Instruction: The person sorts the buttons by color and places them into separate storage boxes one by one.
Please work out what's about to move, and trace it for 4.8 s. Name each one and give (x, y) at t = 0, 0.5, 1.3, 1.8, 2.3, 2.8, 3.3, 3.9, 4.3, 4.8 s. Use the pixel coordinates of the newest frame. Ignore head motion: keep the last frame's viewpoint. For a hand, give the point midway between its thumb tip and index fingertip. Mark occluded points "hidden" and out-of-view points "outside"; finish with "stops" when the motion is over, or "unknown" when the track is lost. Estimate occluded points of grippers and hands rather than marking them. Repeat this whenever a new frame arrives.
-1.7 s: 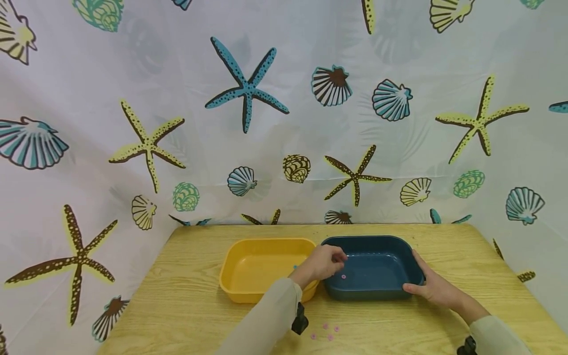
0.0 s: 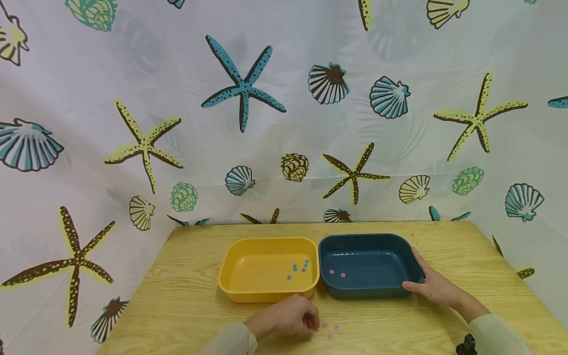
small pink button: (313, 334) (314, 334) (314, 334) (316, 324) (320, 313) (329, 297) (338, 281) (339, 273) (339, 267) (342, 261)
left hand: (298, 317) (298, 319) (296, 318) (299, 309) (305, 300) (313, 287) (321, 272) (322, 265) (322, 259) (324, 253)

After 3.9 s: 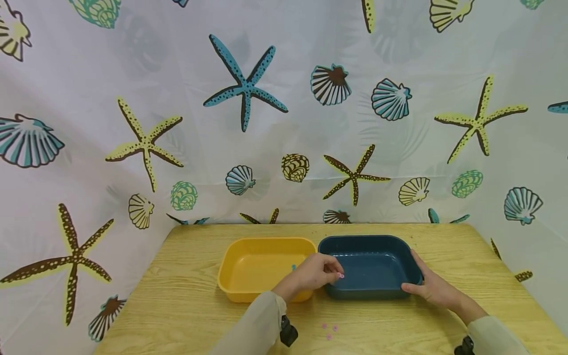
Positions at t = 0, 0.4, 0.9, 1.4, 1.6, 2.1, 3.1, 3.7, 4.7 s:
small pink button: (339, 274) (339, 267) (342, 262) (342, 256) (341, 256) (342, 263) stops
left hand: (322, 266) (322, 260) (324, 254) (323, 249) (322, 247) (322, 245) (321, 274) (314, 306) (307, 312)

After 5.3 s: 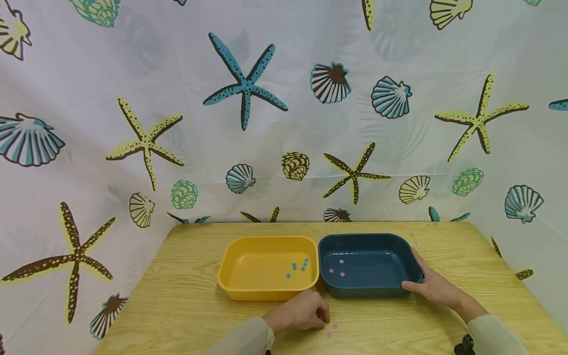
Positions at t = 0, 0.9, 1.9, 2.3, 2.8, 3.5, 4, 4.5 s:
small pink button: (325, 324) (325, 320) (333, 301) (338, 290) (347, 286) (352, 280) (354, 274) (352, 269)
left hand: (307, 310) (305, 307) (315, 291) (320, 281) (326, 276) (332, 270) (334, 265) (332, 262)

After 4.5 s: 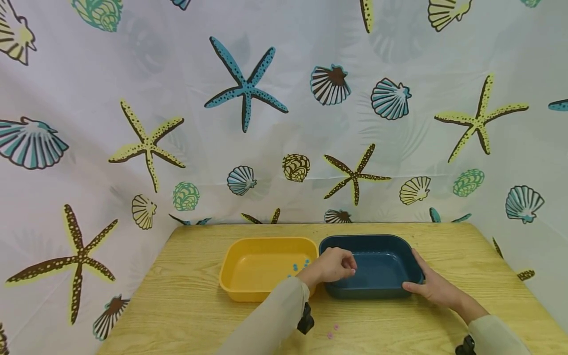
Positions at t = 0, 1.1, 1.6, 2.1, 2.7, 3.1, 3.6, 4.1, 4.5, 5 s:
left hand: (333, 263) (334, 255) (330, 251) (324, 258) (323, 286) (316, 315) (311, 323) (311, 321) (310, 320) (311, 315)

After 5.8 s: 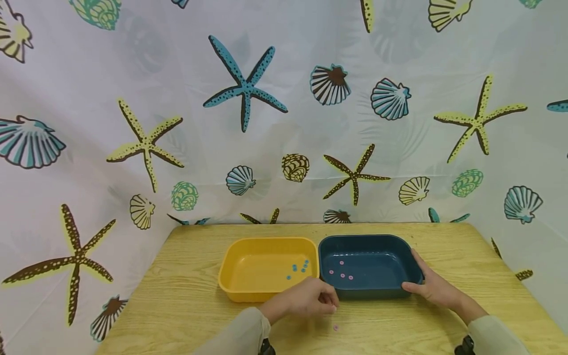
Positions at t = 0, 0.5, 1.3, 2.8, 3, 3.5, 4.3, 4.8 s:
small pink button: (335, 308) (339, 289) (347, 266) (354, 256) (355, 258) (354, 265) stops
left hand: (317, 295) (320, 280) (328, 258) (334, 249) (335, 250) (335, 249) (331, 264) (326, 295)

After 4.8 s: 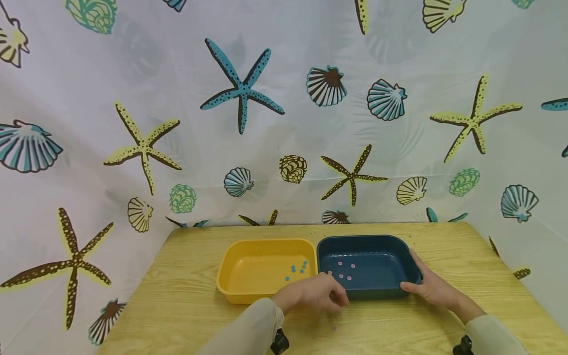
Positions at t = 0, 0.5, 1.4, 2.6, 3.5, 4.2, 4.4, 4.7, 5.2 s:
small pink button: (334, 328) (334, 328) (337, 329) (337, 321) (339, 291) (329, 263) (326, 260) (327, 257) (329, 253)
left hand: (324, 296) (317, 313) (317, 315) (317, 309) (320, 282) (312, 256) (310, 253) (310, 251) (311, 247)

